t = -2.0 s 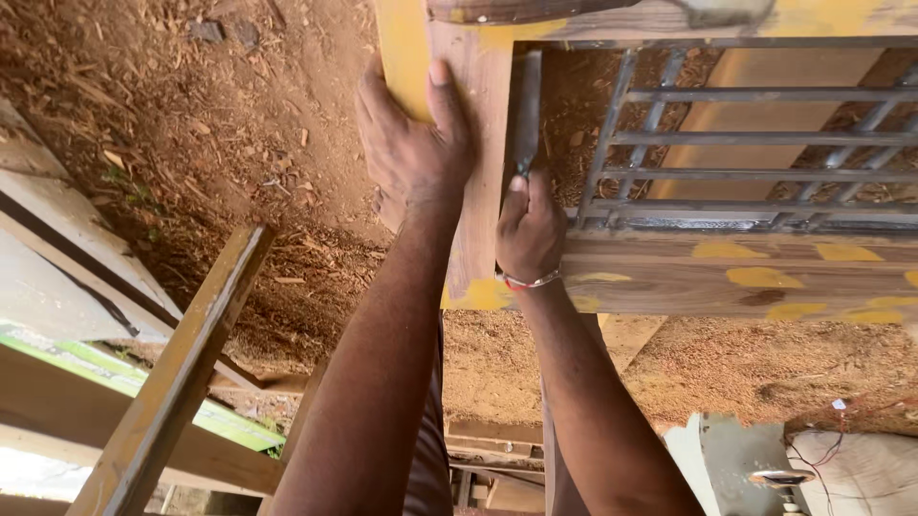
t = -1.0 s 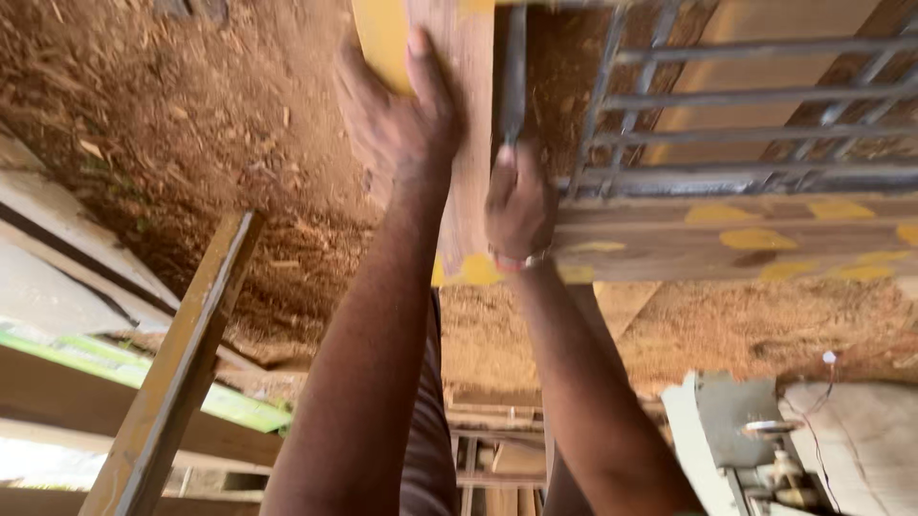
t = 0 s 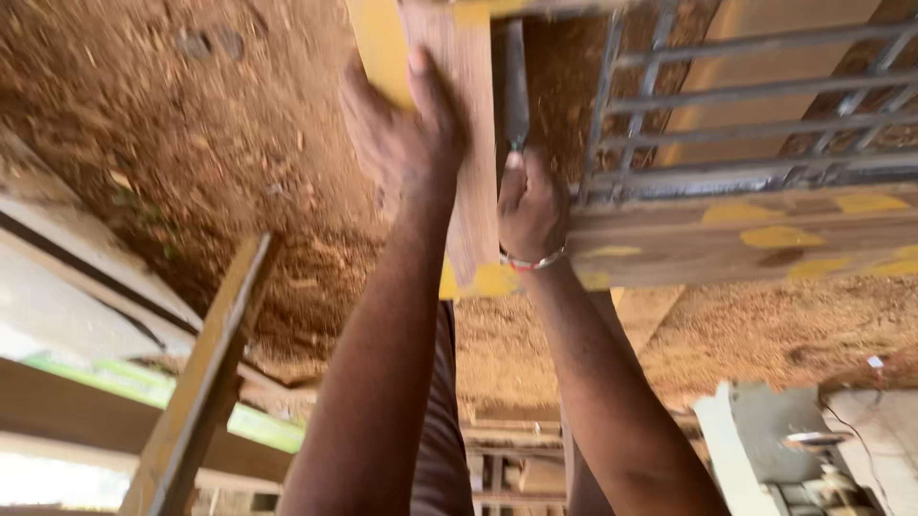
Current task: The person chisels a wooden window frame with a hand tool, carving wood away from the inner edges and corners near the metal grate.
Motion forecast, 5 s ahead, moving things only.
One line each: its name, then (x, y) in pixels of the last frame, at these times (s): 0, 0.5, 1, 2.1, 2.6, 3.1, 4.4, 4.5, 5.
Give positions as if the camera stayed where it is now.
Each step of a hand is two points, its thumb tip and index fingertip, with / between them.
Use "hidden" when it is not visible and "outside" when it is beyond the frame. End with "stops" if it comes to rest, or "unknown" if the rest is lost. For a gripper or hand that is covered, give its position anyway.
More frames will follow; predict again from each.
long chisel with blue collar: (516, 140) (514, 151) (520, 149) (519, 148) (546, 163) (527, 129) (649, 306) (656, 345) (571, 367)
left hand: (416, 52)/(353, 48) (417, 43)/(356, 38) (417, 53)/(355, 45) (417, 52)/(353, 44) (396, 51)/(332, 46) (391, 36)/(306, 22) (438, 93)/(382, 72) (485, 183)/(483, 163) (512, 309)/(502, 304)
right hand: (518, 160)/(517, 165) (518, 156)/(517, 156) (521, 155)/(520, 137) (520, 145)/(520, 157) (550, 162)/(526, 180) (528, 144)/(527, 97) (642, 335)/(644, 268) (644, 366)/(648, 301) (555, 405)/(571, 341)

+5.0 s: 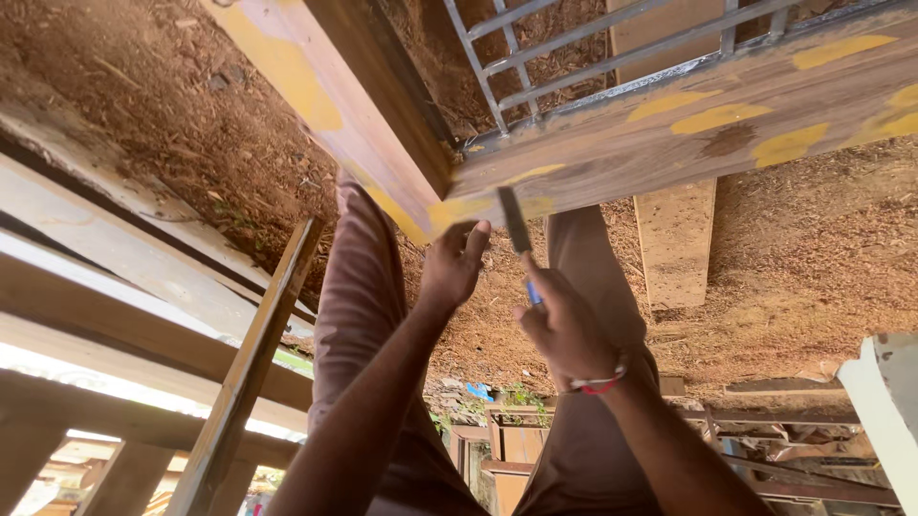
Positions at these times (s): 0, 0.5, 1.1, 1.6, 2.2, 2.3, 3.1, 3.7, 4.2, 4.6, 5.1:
long chisel with blue collar: (529, 272) (489, 269) (461, 264) (517, 277) (520, 251) (516, 249) (521, 234) (531, 241) (512, 232) stops
left hand: (482, 228)/(479, 227) (484, 232)/(479, 243) (481, 226)/(479, 244) (515, 232)/(525, 250) (511, 210)/(524, 231) (510, 207)/(524, 227) (517, 198)/(536, 215) (522, 201)/(540, 220) (518, 195)/(530, 216) stops
right hand: (516, 309)/(528, 247) (503, 295)/(485, 272) (461, 294)/(470, 267) (520, 328)/(525, 287) (523, 282)/(532, 257) (520, 278)/(529, 252) (522, 268)/(533, 241) (535, 261)/(549, 240) (497, 261)/(519, 229) (516, 262)/(526, 229) (517, 250)/(526, 230)

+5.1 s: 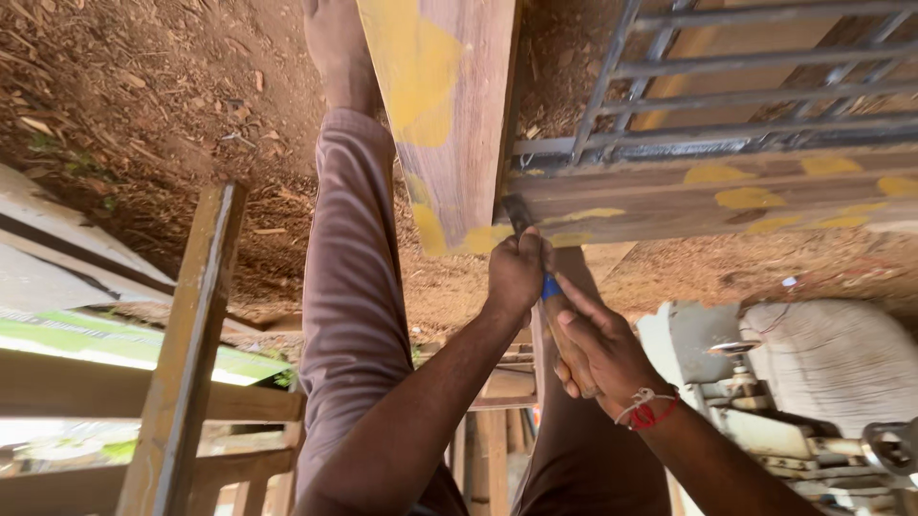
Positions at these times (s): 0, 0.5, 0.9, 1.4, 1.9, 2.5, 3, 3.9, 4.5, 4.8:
long chisel with blue collar: (545, 280) (546, 282) (539, 286) (538, 275) (520, 288) (509, 269) (526, 283) (515, 302) (530, 301) (532, 293)
left hand: (531, 230)/(545, 255) (540, 232)/(550, 256) (531, 231)/(542, 250) (531, 233)/(543, 258) (518, 222)/(523, 229) (506, 217)/(513, 240) (541, 294)/(529, 296) (560, 341)/(523, 303) (581, 334)/(551, 307) (577, 335)/(548, 304)
right hand: (565, 315)/(558, 280) (555, 322)/(553, 278) (539, 314)/(541, 271) (549, 319)/(552, 281) (524, 304)/(532, 268) (514, 294)/(517, 260) (580, 297)/(542, 289) (515, 235)/(492, 255) (520, 240)/(509, 260) (523, 231)/(517, 254)

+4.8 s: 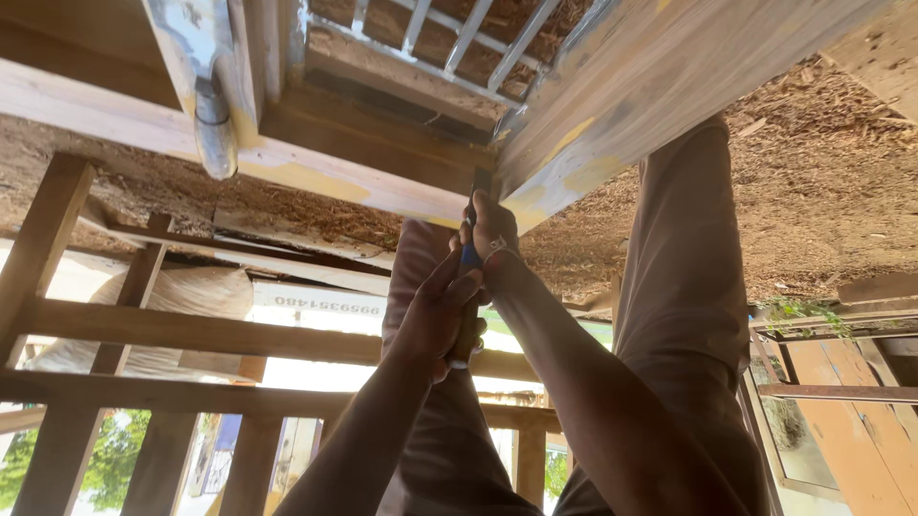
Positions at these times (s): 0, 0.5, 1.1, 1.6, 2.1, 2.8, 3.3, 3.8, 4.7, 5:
long chisel with blue collar: (470, 254) (444, 251) (479, 264) (473, 258) (454, 264) (448, 267) (481, 255) (461, 268) (457, 259) (429, 259)
left hand: (477, 285)/(481, 261) (449, 283)/(451, 253) (486, 288)/(497, 274) (480, 277)/(487, 254) (447, 290)/(463, 265) (447, 282)/(456, 258) (482, 273)/(490, 259) (446, 308)/(455, 263) (459, 279)/(477, 269) (416, 293)/(418, 252)
right hand: (478, 198)/(472, 222) (462, 217)/(447, 224) (485, 235)/(470, 249) (476, 227)/(469, 243) (460, 231)/(457, 242) (455, 225)/(447, 242) (472, 214)/(473, 239) (464, 236)/(454, 239) (478, 210)/(463, 228) (439, 203)/(432, 212)

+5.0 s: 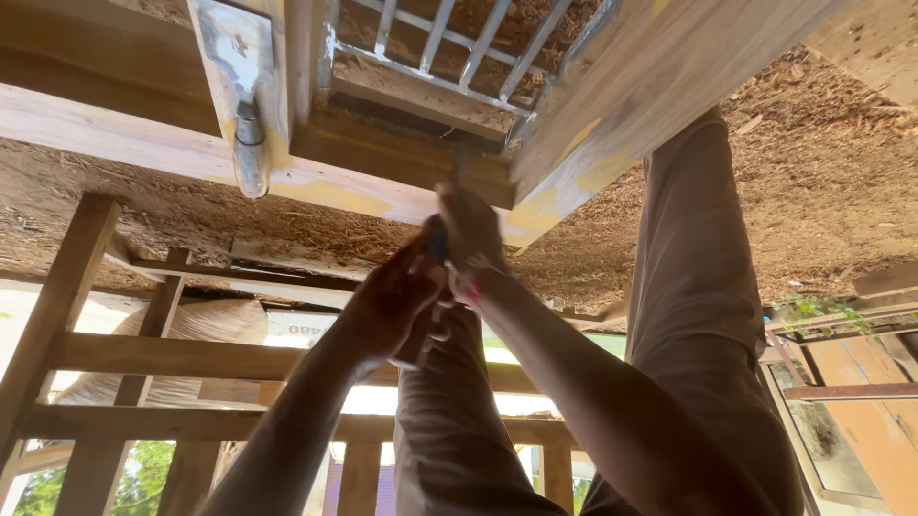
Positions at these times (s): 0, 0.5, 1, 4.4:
wide chisel with thick wooden handle: (247, 106) (247, 106) (191, 222) (482, 155)
left hand: (425, 274)/(425, 235) (288, 144)/(228, 119) (192, 259)/(186, 227) (528, 36)/(517, 54)

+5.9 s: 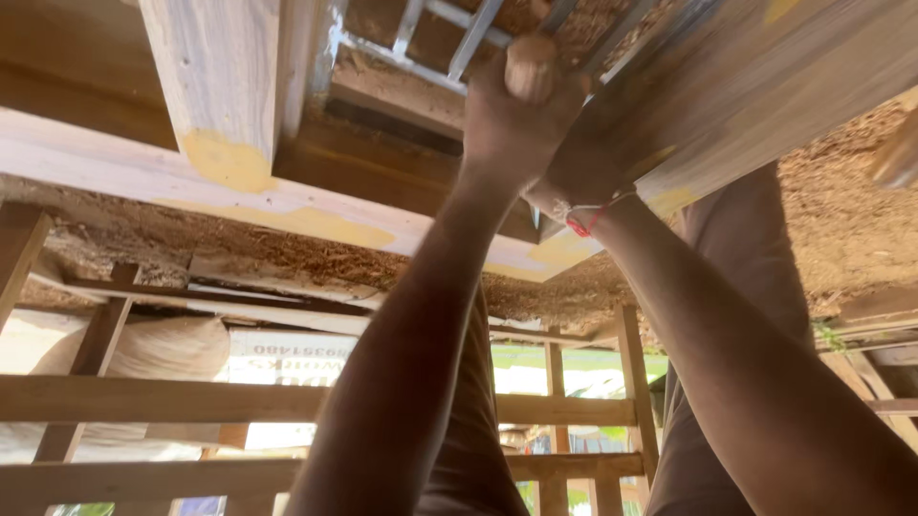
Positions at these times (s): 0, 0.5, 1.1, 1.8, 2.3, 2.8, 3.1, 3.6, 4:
wide chisel with thick wooden handle: (532, 93) (536, 104) (490, 81) (518, 165) (480, 97) (783, 273) (901, 340) outside (916, 184)
left hand: (577, 42)/(547, 4) (555, 94)/(535, 28) (643, 37)/(636, 2) (598, 203)/(599, 190) (588, 124)/(571, 99) (523, 205)/(530, 151) (415, 153)/(415, 109) (479, 171)/(489, 128) (390, 7)/outside
right hand: (476, 127)/(482, 100) (432, 166)/(436, 98) (501, 68)/(491, 84) (474, 150)/(468, 138) (448, 137)/(435, 110) (712, 228)/(711, 221) (828, 287)/(833, 283) (841, 244)/(839, 236) (842, 215)/(847, 216)

